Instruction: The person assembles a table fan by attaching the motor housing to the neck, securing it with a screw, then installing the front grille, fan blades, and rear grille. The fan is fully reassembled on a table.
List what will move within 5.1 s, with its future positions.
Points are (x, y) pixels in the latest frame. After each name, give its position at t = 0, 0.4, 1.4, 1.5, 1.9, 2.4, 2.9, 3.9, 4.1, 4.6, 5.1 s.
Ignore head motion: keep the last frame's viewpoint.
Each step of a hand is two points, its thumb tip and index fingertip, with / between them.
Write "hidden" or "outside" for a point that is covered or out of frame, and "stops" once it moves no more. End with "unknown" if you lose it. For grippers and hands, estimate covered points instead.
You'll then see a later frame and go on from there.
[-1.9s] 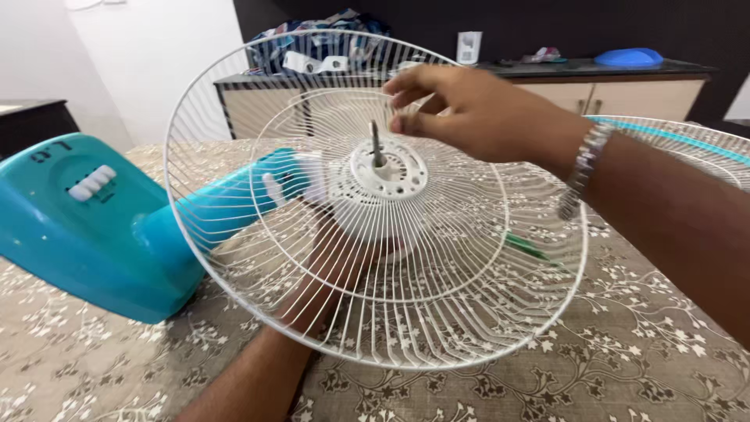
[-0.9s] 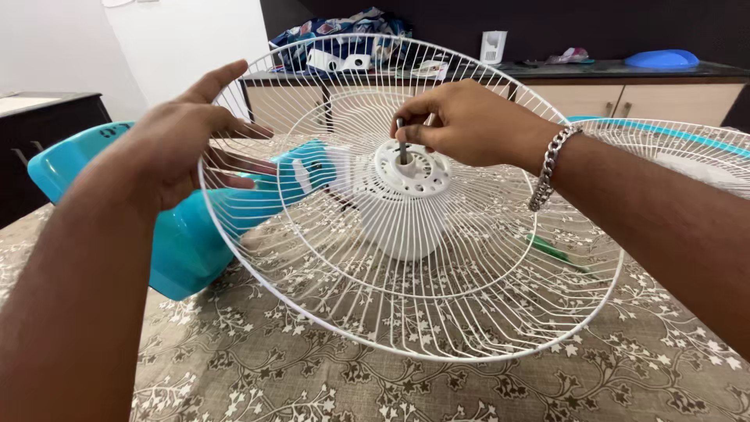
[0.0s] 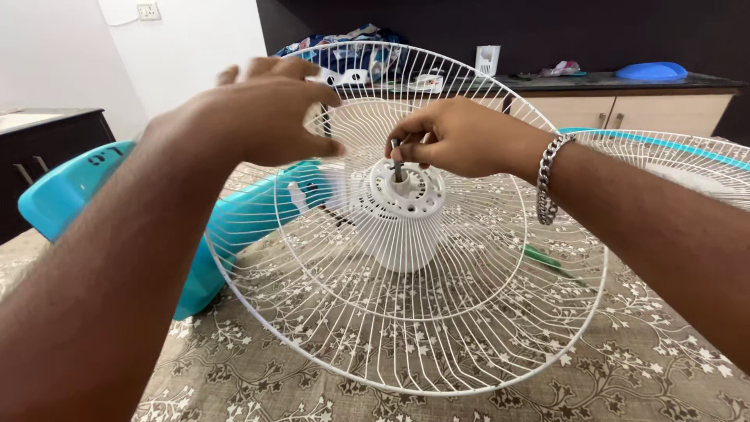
teal table fan with white wire grille: (373, 205) (370, 211) (361, 205) (361, 207) (357, 218) (363, 212) (366, 228) (366, 235) (368, 238) (365, 244) (365, 237)
left hand: (337, 155)/(334, 98) (186, 213)/(212, 229) (235, 181)/(302, 199) (237, 183)/(293, 211) (237, 182)/(228, 174) (235, 159)/(234, 136) (228, 181)/(222, 159) (222, 189)/(228, 172) (227, 195)/(231, 179) (197, 211)/(238, 235) (228, 208)/(266, 222)
right hand: (397, 155)/(392, 149) (398, 172)/(396, 167) (396, 195)/(390, 186) (396, 200)/(390, 192) (398, 212)/(393, 198) (404, 232)/(396, 222) (407, 255)/(401, 243) (407, 274)/(402, 259) (407, 291)/(400, 269) (402, 298)/(405, 269) (395, 288)/(407, 258)

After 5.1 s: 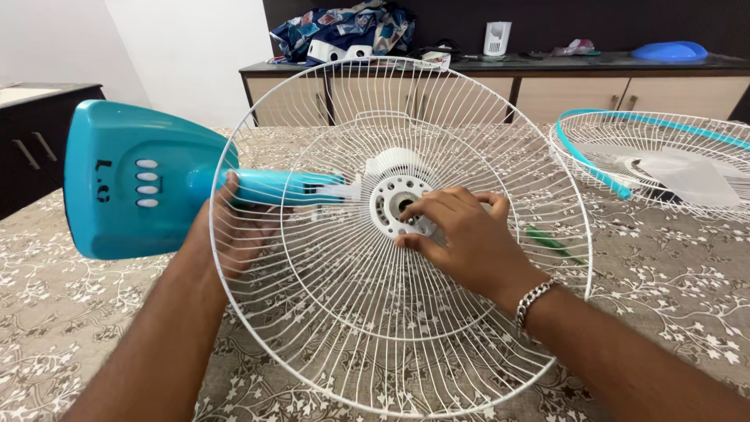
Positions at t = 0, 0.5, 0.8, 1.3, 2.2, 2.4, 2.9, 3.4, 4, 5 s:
teal table fan with white wire grille: (368, 202) (368, 206) (370, 207) (373, 211) (370, 180) (372, 177) (372, 175) (372, 172) (377, 180) (379, 177)
left hand: (230, 172)/(269, 188) (215, 161)/(231, 181) (221, 178)/(242, 188) (325, 227)/(339, 231) (332, 139)/(344, 153) (302, 124)/(343, 138) (255, 119)/(282, 135) (241, 99)/(246, 37) (424, 204)/(426, 142) (416, 176)/(412, 157)
right hand: (398, 250)/(409, 222) (402, 256)/(409, 222) (402, 251)/(410, 234) (406, 252)/(414, 242) (403, 211)/(418, 164) (409, 177)/(413, 151) (413, 153)/(418, 145) (412, 164)/(418, 152) (417, 157)/(421, 150) (613, 147)/(660, 141)

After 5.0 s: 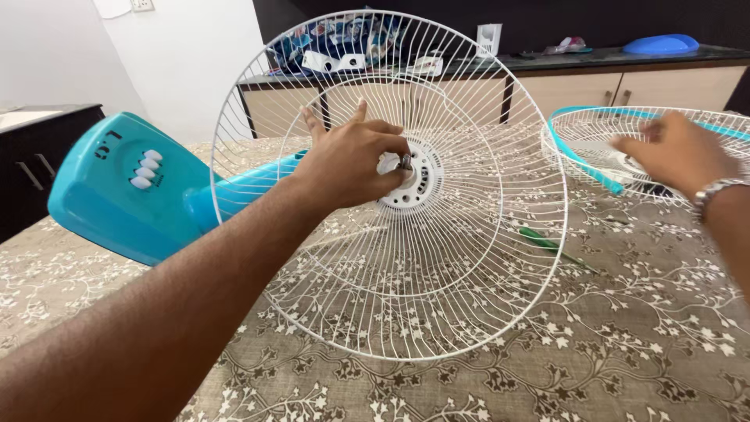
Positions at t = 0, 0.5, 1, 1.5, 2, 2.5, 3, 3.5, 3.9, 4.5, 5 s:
translucent three-blade fan propeller: (659, 164) (689, 170) (734, 61) (420, 150) (417, 162) (404, 194) (391, 153) (398, 147) (393, 145) (397, 160) (398, 146)
left hand: (408, 180)/(404, 161) (408, 182)/(402, 166) (408, 185)/(402, 172) (401, 198)/(401, 175) (395, 193)/(399, 157) (388, 177)/(394, 149) (383, 177)/(393, 148) (374, 186)/(384, 143) (370, 190)/(382, 142) (348, 172)/(380, 148) (372, 184)/(386, 146)
right hand: (607, 143)/(654, 135) (698, 160)/(745, 153) (728, 113)/(727, 102) (510, 188)/(500, 183) (496, 195)/(493, 191) (436, 184)/(447, 168) (430, 132)/(430, 137) (436, 121)/(435, 126) (426, 122)/(428, 124) (417, 139)/(423, 137) (427, 120)/(431, 115)

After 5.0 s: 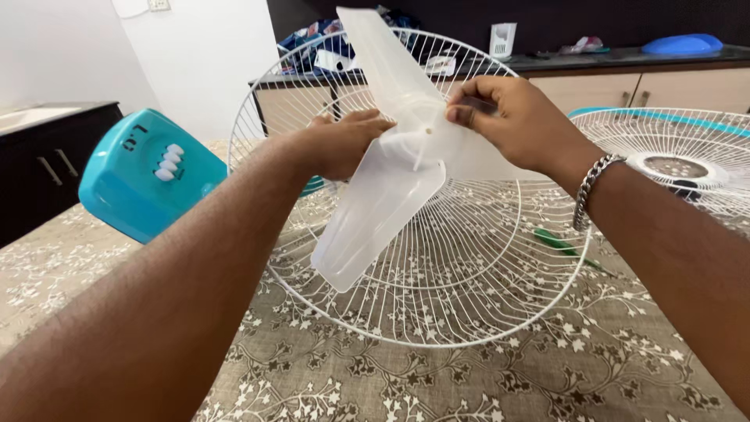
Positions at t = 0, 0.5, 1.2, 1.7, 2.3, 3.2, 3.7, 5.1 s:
teal table fan with white wire grille: (382, 182) (382, 177) (389, 177) (387, 176) (377, 178) (387, 179) (384, 182) (384, 159)
translucent three-blade fan propeller: (424, 137) (420, 138) (423, 139) (420, 135) (414, 139) (436, 161) (433, 163) (406, 86)
left hand: (385, 177)/(399, 140) (384, 177)/(397, 142) (378, 146)/(384, 134) (408, 120)/(394, 112) (418, 131)/(401, 120) (386, 145)/(418, 147) (380, 148)/(411, 150) (365, 57)/(364, 31)
right hand: (444, 113)/(448, 108) (444, 116)/(448, 117) (449, 116)/(453, 119) (438, 119)/(431, 111) (428, 142)/(423, 122) (446, 168)/(465, 124) (444, 173)/(471, 139) (419, 67)/(413, 66)

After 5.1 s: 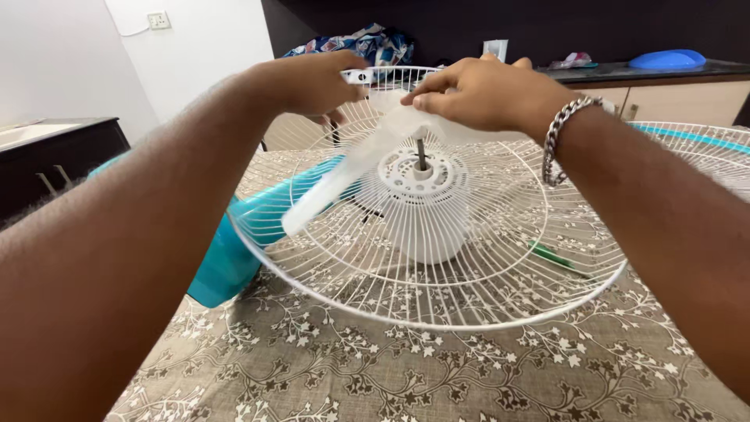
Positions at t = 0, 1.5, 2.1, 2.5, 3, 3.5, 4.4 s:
teal table fan with white wire grille: (389, 196) (391, 195) (391, 195) (391, 195) (391, 195) (391, 195) (396, 213)
translucent three-blade fan propeller: (410, 121) (416, 116) (429, 124) (429, 139) (426, 136) (427, 144) (443, 174)
left hand: (370, 93)/(368, 65) (409, 109)/(395, 102) (415, 115)/(419, 111) (421, 127)/(422, 117) (415, 116)/(425, 110) (412, 133)/(440, 122) (439, 170)/(425, 160)
right hand: (424, 103)/(417, 101) (435, 107)/(419, 99) (470, 128)/(456, 90) (460, 164)/(438, 121) (449, 174)/(443, 125) (443, 184)/(446, 133) (660, 176)/(684, 179)

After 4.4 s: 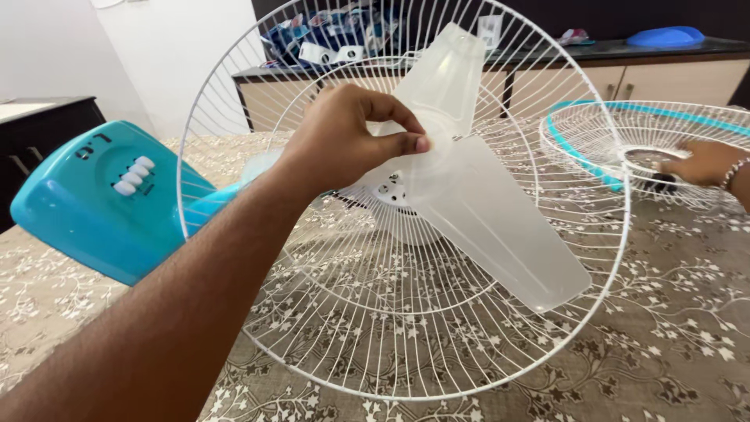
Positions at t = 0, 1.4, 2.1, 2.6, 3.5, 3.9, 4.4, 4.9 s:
translucent three-blade fan propeller: (429, 152) (421, 151) (419, 160) stops
black blade cap nut: (663, 182) (421, 134) (417, 145) (414, 149) stops
left hand: (424, 148)/(410, 137) (413, 185)/(401, 115) (411, 184)/(404, 122) (409, 194)/(403, 118) stops
right hand: (656, 152)/(681, 155) (418, 155)/(428, 108) (410, 162)/(418, 128) (411, 167)/(418, 133) (420, 166)/(413, 127) (410, 175)/(409, 132) (410, 173)/(412, 139) (407, 182)/(409, 133)

